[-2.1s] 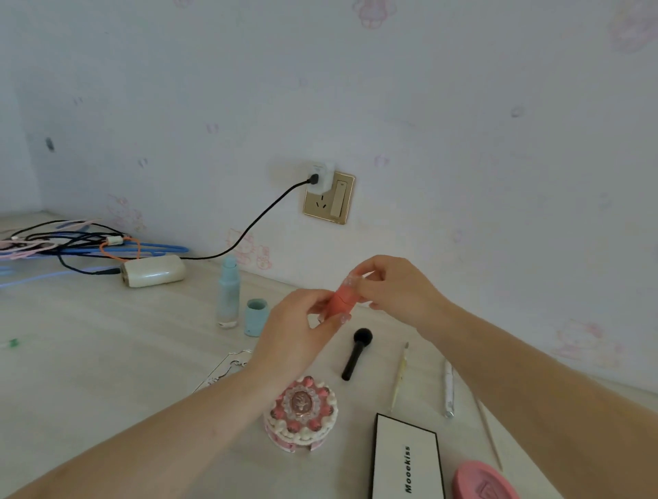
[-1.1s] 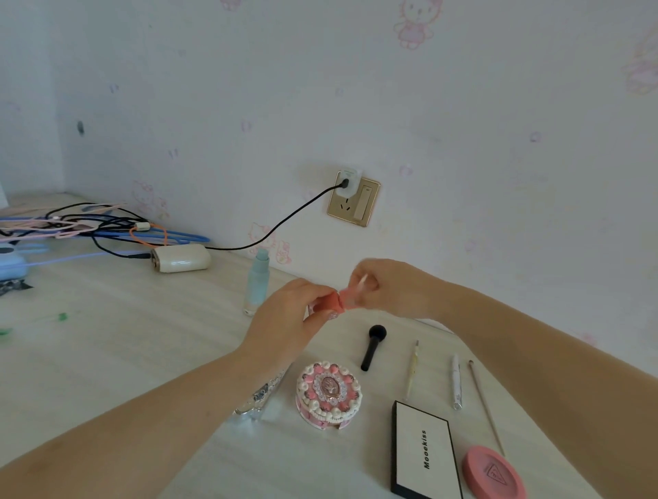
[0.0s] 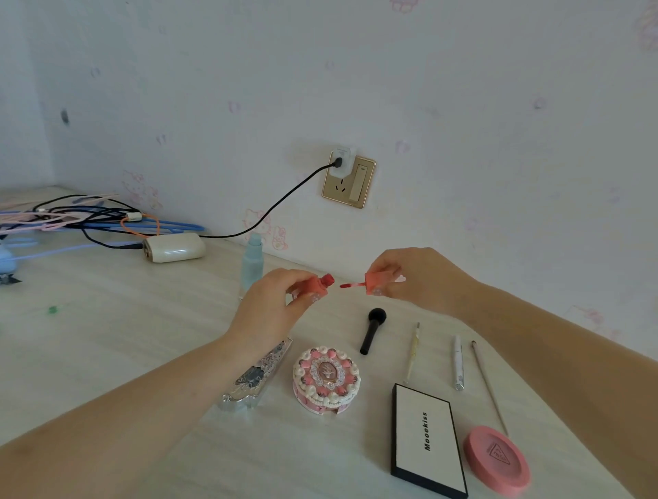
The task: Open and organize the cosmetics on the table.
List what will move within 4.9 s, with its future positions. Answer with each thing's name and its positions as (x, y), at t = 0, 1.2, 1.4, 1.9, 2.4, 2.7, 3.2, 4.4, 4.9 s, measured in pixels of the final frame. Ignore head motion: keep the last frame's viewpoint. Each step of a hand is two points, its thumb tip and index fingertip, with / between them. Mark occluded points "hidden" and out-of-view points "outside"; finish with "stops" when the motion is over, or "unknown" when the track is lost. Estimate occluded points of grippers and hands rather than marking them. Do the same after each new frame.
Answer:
coral lip gloss bottle: (313, 288) (323, 309) stops
coral lip gloss cap with applicator: (376, 281) (338, 304) stops
black powder brush: (372, 329) (372, 329) (372, 329) (375, 338) (367, 333) (271, 420) (176, 443) hidden (206, 424)
left hand: (319, 293)/(321, 279) (330, 318)/(319, 293) (327, 320)/(310, 282) (348, 334)/(354, 320) (339, 326)/(353, 313) (247, 374)/(262, 366) (175, 406)/(186, 393) (390, 345)/(396, 338) (411, 366)/(401, 347)
right hand: (374, 286)/(368, 281) (334, 311)/(344, 296) (378, 288)/(376, 284) (374, 332)/(366, 327) (355, 331)/(345, 313) (291, 410)/(288, 393) (221, 428)/(219, 415) (485, 325)/(460, 324) (420, 350)/(403, 340)

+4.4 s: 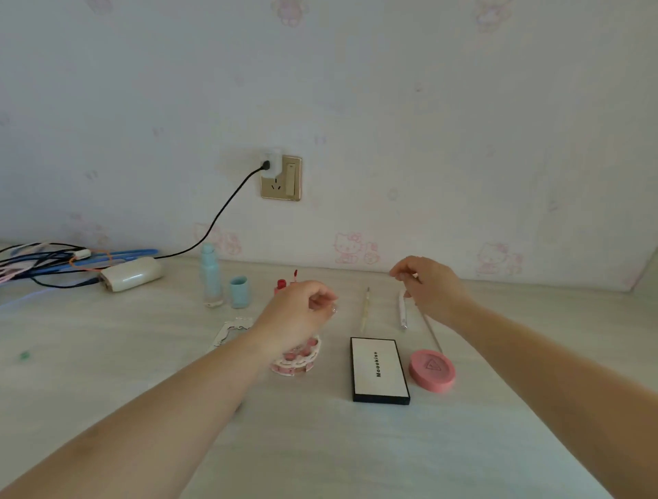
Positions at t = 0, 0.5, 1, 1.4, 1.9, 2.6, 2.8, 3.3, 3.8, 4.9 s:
slim yellow makeup pen: (365, 310) (361, 315) (355, 303) (340, 285) (241, 308) (132, 369) (154, 395) (185, 407) (181, 408) (131, 407)
clear pen cap: hidden hidden hidden (351, 244) (278, 297) (263, 354) (252, 398) (234, 425) (235, 425) hidden
left hand: (335, 307)/(338, 300) (364, 322)/(355, 310) (352, 301)/(352, 300) (326, 297)/(326, 283) (206, 326)/(222, 313) (92, 386)/(123, 373) (112, 413)/(143, 399) (148, 412)/(166, 403) (145, 423)/(160, 403) (402, 316)/(394, 303)
right hand: (406, 273)/(388, 277) (369, 308)/(356, 304) (364, 293)/(361, 292) (340, 281)/(337, 277) (256, 307)/(251, 300) (264, 353)/(261, 370) (246, 405)/(244, 409) (237, 429)/(230, 424) (235, 425)/(232, 413) (441, 301)/(427, 292)

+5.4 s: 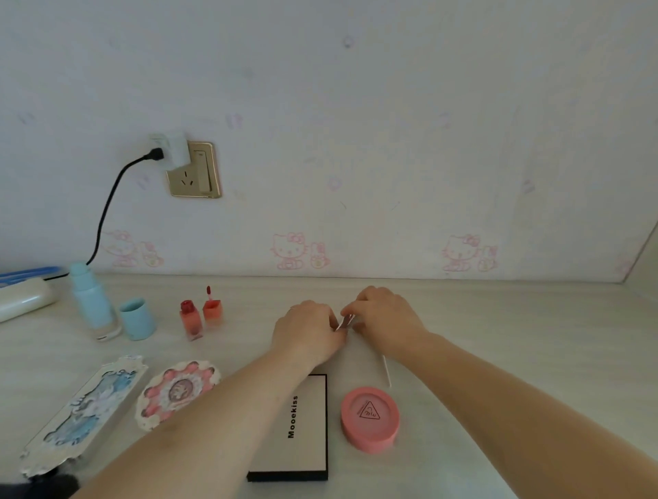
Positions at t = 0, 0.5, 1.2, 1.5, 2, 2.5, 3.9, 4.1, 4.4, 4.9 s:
silver mascara tube: (342, 325) (283, 309) (85, 475) outside outside outside outside stops
silver mascara cap with wand: (352, 318) (328, 307) (179, 461) outside outside outside outside stops
thin pink eyeshadow brush: (386, 366) (386, 366) (386, 366) (386, 366) (386, 366) (386, 366) (386, 366) (386, 366) (386, 366) (436, 355)
left hand: (345, 323)/(337, 323) (286, 313)/(292, 299) (51, 492)/(113, 443) outside outside outside outside/(32, 484) (195, 447)/(211, 411) (389, 377)/(389, 355) (450, 367)/(437, 359)
right hand: (355, 319)/(340, 308) (305, 309)/(303, 304) (129, 465)/(148, 434) outside outside outside outside (301, 454)/(280, 449) (487, 377)/(469, 365) (456, 350)/(432, 341)

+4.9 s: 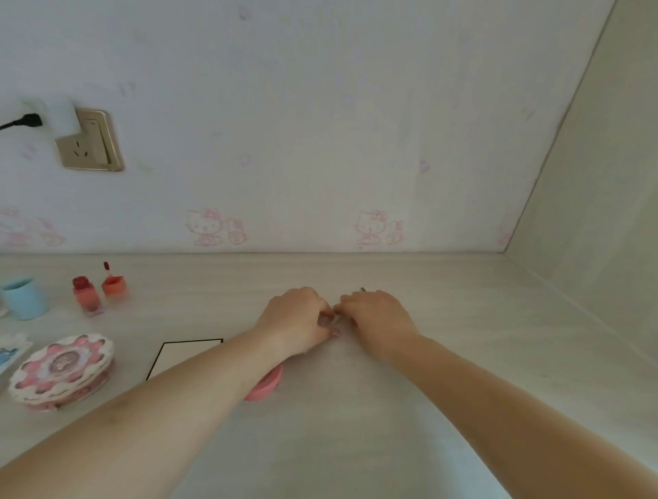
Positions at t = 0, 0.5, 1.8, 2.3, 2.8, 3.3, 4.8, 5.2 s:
thin pink eyeshadow brush: (336, 318) (346, 312) outside outside outside outside hidden hidden
ornate white and blue eyeshadow palette: (10, 353) (10, 353) (10, 353) (10, 353) (10, 353) (10, 353) outside outside
left hand: (340, 326)/(334, 321) (337, 301)/(340, 302) outside outside outside outside outside outside
right hand: (349, 312)/(332, 306) (356, 311)/(352, 309) outside outside outside outside outside outside

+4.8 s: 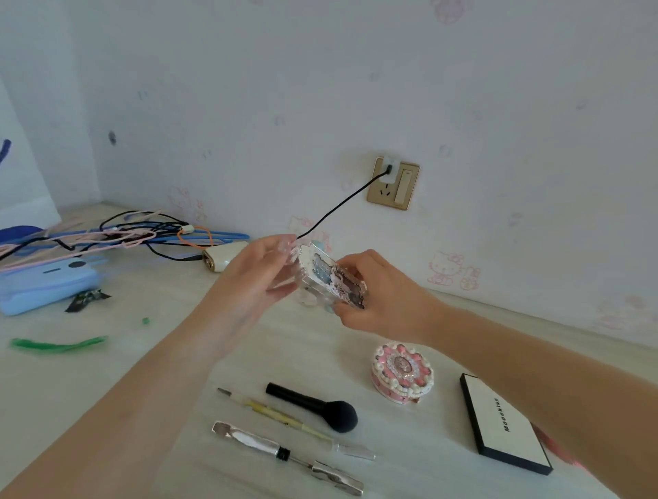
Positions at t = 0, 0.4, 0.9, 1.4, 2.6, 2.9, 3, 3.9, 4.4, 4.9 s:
ornate white and blue eyeshadow palette: (329, 278) (405, 286) (499, 304) (500, 325) (471, 332) stops
round pink and white cake-style compact: (402, 371) (402, 371) (402, 371) (402, 371) (402, 371) (402, 371) (401, 368) (446, 347) (536, 377) (640, 403)
left hand: (298, 244)/(302, 239) (423, 287)/(399, 240) (475, 285)/(492, 293) (471, 311)/(467, 302) (431, 301)/(422, 288) (404, 366)/(384, 315) (406, 393)/(393, 319) (437, 339)/(442, 345) (563, 357)/(570, 367) outside
right hand: (331, 305)/(332, 261) (407, 304)/(405, 270) (522, 282)/(495, 306) (533, 309)/(514, 327) (534, 301)/(513, 304) (451, 339)/(440, 312) (423, 367)/(416, 322) (445, 381)/(450, 296) (538, 390)/(518, 301) (655, 383)/(611, 334)

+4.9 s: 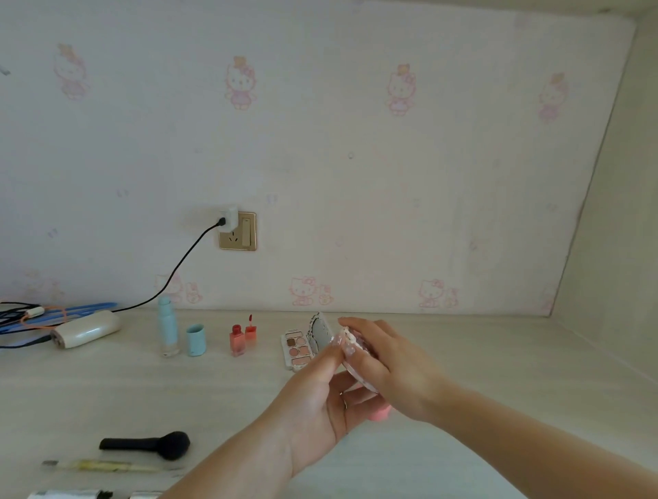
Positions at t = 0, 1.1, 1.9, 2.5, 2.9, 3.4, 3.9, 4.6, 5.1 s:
round pink and white cake-style compact: (356, 357) (383, 335) (370, 349) (362, 348) stops
black-edged Mooekiss palette: (325, 409) (325, 409) (325, 409) (325, 409) (325, 409) (318, 388) (294, 402) (274, 392) (276, 395)
left hand: (362, 343)/(387, 354) (383, 326)/(359, 327) (374, 326)/(350, 331) (326, 334)/(325, 323) (300, 403)/(294, 377) (305, 403)/(301, 371) (269, 388)/(283, 369) (256, 380)/(293, 364) (261, 379)/(298, 385)
right hand: (342, 341)/(333, 316) (428, 309)/(412, 319) (405, 316)/(391, 329) (388, 324)/(387, 317) (318, 436)/(324, 380) (305, 412)/(322, 377) (310, 428)/(297, 372) (270, 405)/(276, 388) (278, 402)/(296, 426)

